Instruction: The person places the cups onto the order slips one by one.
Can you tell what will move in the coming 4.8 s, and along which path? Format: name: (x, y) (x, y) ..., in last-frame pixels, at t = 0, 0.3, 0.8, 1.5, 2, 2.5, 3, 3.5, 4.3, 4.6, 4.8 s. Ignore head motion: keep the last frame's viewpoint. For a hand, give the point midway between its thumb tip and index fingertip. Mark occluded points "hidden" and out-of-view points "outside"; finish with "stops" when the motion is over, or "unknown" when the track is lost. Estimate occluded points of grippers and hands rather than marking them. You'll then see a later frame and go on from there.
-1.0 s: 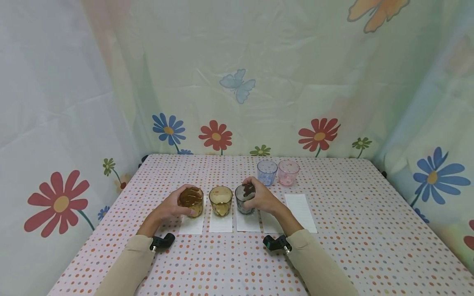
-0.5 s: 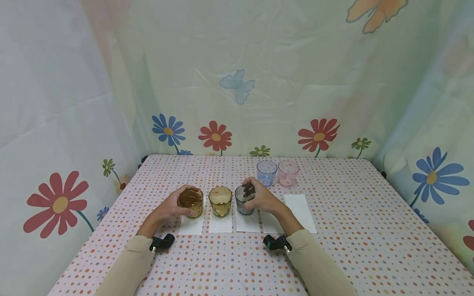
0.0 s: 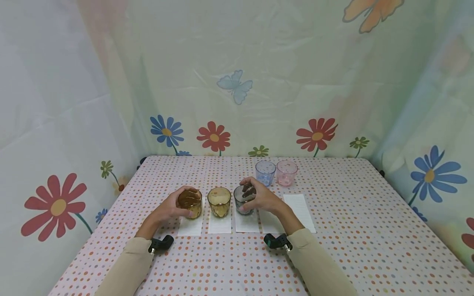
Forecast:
right hand: (250, 196) (250, 196) (252, 185) (260, 174) (267, 168) (273, 166) stops

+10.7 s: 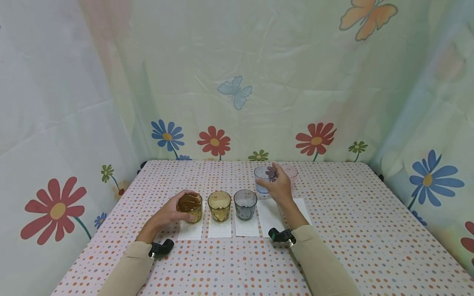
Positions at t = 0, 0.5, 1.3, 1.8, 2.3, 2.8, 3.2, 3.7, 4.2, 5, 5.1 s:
blue glass cup: (264, 179) (265, 180) (266, 181) (267, 183) (267, 184) (268, 186) (269, 189) (268, 195) (269, 200) stops
right hand: (275, 171) (274, 173) (275, 175) (275, 177) (276, 179) (276, 181) (277, 184) (275, 192) (276, 196) (276, 202) (276, 202)

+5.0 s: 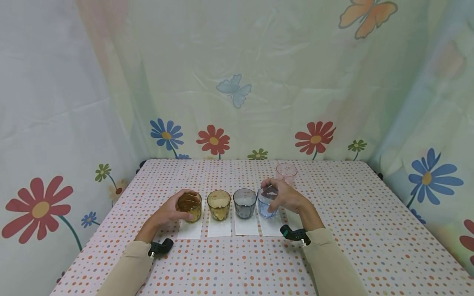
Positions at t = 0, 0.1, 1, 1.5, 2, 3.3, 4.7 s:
right hand: (275, 200) (275, 200) (275, 201) (275, 201) (274, 200) (287, 171) (294, 167)

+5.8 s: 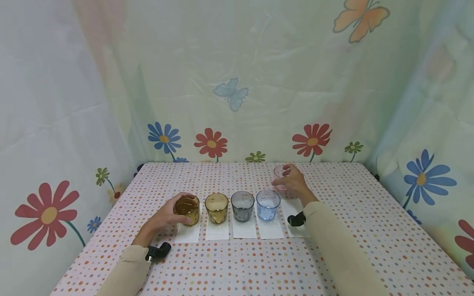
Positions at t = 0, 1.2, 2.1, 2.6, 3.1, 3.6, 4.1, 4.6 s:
pink glass cup: (282, 178) (281, 177) (285, 179) (285, 182) (287, 185) (291, 192) (292, 202) (294, 203)
right hand: (288, 175) (287, 174) (291, 176) (291, 179) (292, 182) (296, 190) (297, 201) (298, 204)

